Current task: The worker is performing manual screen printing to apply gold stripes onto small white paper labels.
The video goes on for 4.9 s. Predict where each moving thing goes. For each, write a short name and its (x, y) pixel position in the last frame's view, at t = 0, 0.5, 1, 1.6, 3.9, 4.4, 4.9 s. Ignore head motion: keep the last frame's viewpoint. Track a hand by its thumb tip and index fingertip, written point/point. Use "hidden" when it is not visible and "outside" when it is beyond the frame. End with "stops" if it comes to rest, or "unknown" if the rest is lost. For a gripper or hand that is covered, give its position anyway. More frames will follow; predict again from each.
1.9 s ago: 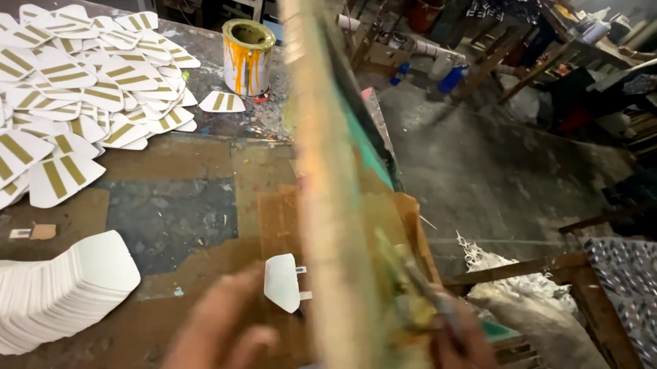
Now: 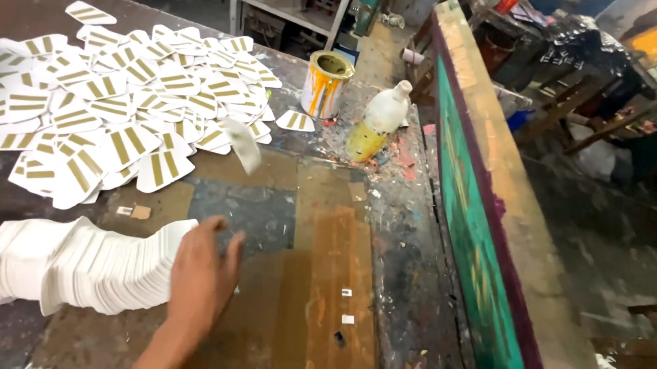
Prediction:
wooden screen printing frame: hidden hidden (437, 245) (335, 274) hidden hidden hidden
small squeegee: hidden hidden (513, 356) (330, 352) hidden hidden hidden
white paper label: (181, 238) (296, 279) (321, 299) hidden hidden hidden hidden
white paper label: hidden (179, 246) (179, 246) (179, 246) (236, 239) (309, 275) (335, 292)
left hand: (240, 240)/(220, 223) (338, 354)/(317, 297) (329, 363)/(341, 331) (217, 309)/(193, 278) (247, 274)/(252, 264) (336, 344)/(324, 287) (327, 356)/(322, 296)

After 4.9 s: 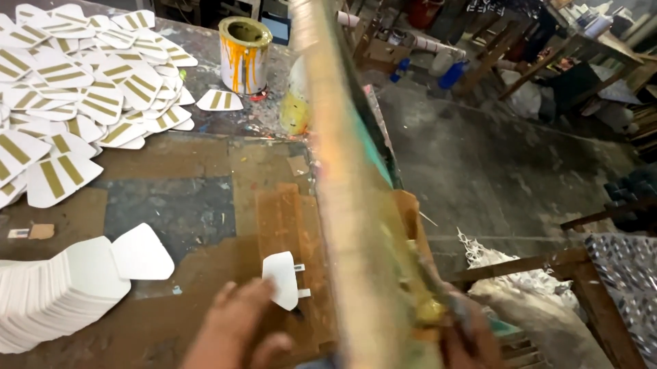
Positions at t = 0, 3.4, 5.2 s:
white paper label: (142, 253) (142, 253) (241, 221)
left hand: (282, 345)/(268, 287) (251, 328)/(231, 269) (212, 243)/(209, 238)

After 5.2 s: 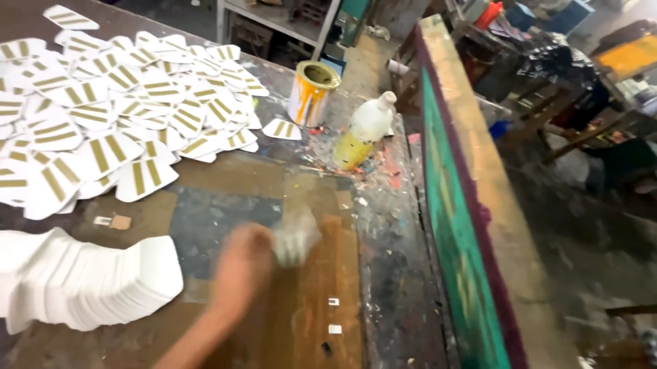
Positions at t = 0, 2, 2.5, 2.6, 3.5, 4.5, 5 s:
wooden screen printing frame: hidden (392, 240) (293, 262) (300, 259) (298, 271) (394, 206) (370, 225)
small squeegee: hidden (475, 323) (414, 303) (420, 332) (362, 326) (458, 308) (431, 311)
white paper label: (159, 265) (159, 265) (159, 265) (159, 265) (159, 265) (159, 265) (307, 292)
left hand: (268, 252)/(266, 246) (310, 341)/(296, 280) (165, 295)/(186, 267) (159, 292)/(177, 269) (171, 298)/(174, 274) (311, 332)/(308, 261) outside/(330, 314)

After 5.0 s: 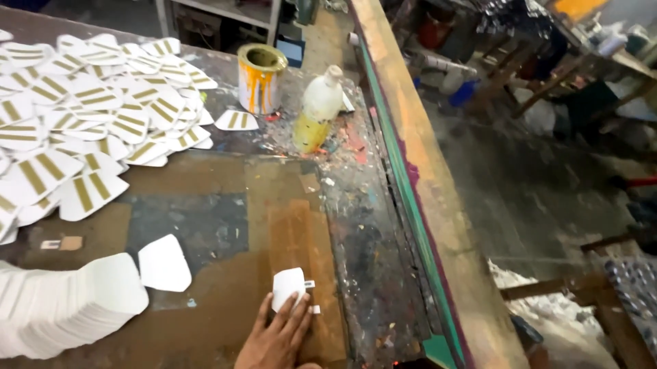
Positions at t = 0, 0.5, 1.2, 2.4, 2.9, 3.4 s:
wooden screen printing frame: (337, 214) (303, 245) (292, 268) hidden hidden (351, 224)
small squeegee: (407, 287) (380, 294) (282, 294) hidden hidden (433, 309)
white paper label: (288, 288) hidden hidden (256, 212) hidden hidden
white paper label: (164, 263) (164, 263) (164, 263) (164, 263) (259, 275) (290, 299)
left hand: (319, 361)/(309, 306) (155, 332)/(179, 275) (183, 340)/(144, 315) (230, 229)/(223, 225) (302, 336)/(278, 285) (276, 344)/(256, 290)

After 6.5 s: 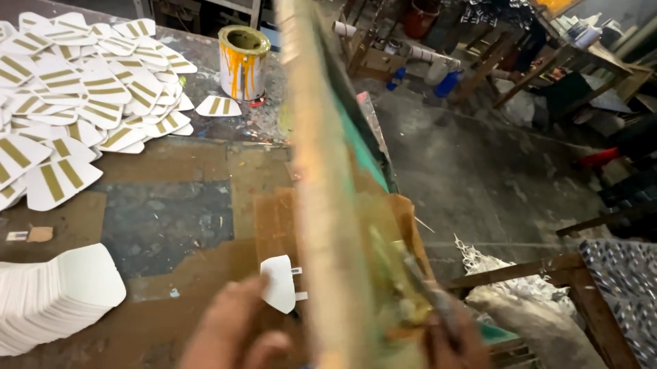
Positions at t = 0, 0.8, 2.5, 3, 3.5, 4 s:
wooden screen printing frame: (341, 210) (275, 251) hidden hidden (315, 213) (279, 254)
small squeegee: (426, 287) (267, 311) hidden hidden hidden (277, 297)
white paper label: (93, 275) (93, 275) (143, 269) (261, 263) hidden hidden
left hand: (271, 337)/(255, 285) (154, 324)/(118, 297) (208, 321)/(171, 282) (300, 322)/(279, 271) (218, 320)/(212, 260) (159, 313)/(122, 288)
right hand: (421, 319)/(425, 292) (283, 329)/(267, 315) unknown

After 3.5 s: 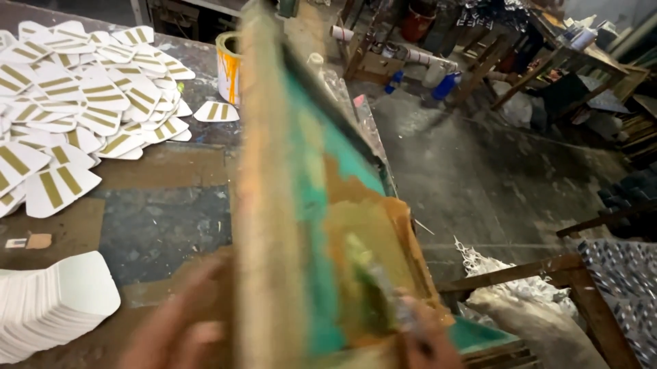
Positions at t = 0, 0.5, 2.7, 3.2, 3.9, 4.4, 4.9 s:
wooden screen printing frame: (313, 220) (279, 262) hidden hidden (277, 239) (281, 264) (286, 250)
small squeegee: hidden (277, 305) hidden hidden (322, 305) (270, 288) (309, 319)
white paper label: (88, 283) (88, 283) (187, 291) (254, 267) hidden hidden hidden
left hand: (218, 329)/(212, 270) (159, 324)/(122, 299) (247, 345)/(213, 308) (290, 326)/(268, 276) (131, 311)/(139, 276) (161, 333)/(128, 307) (156, 312)/(140, 281)

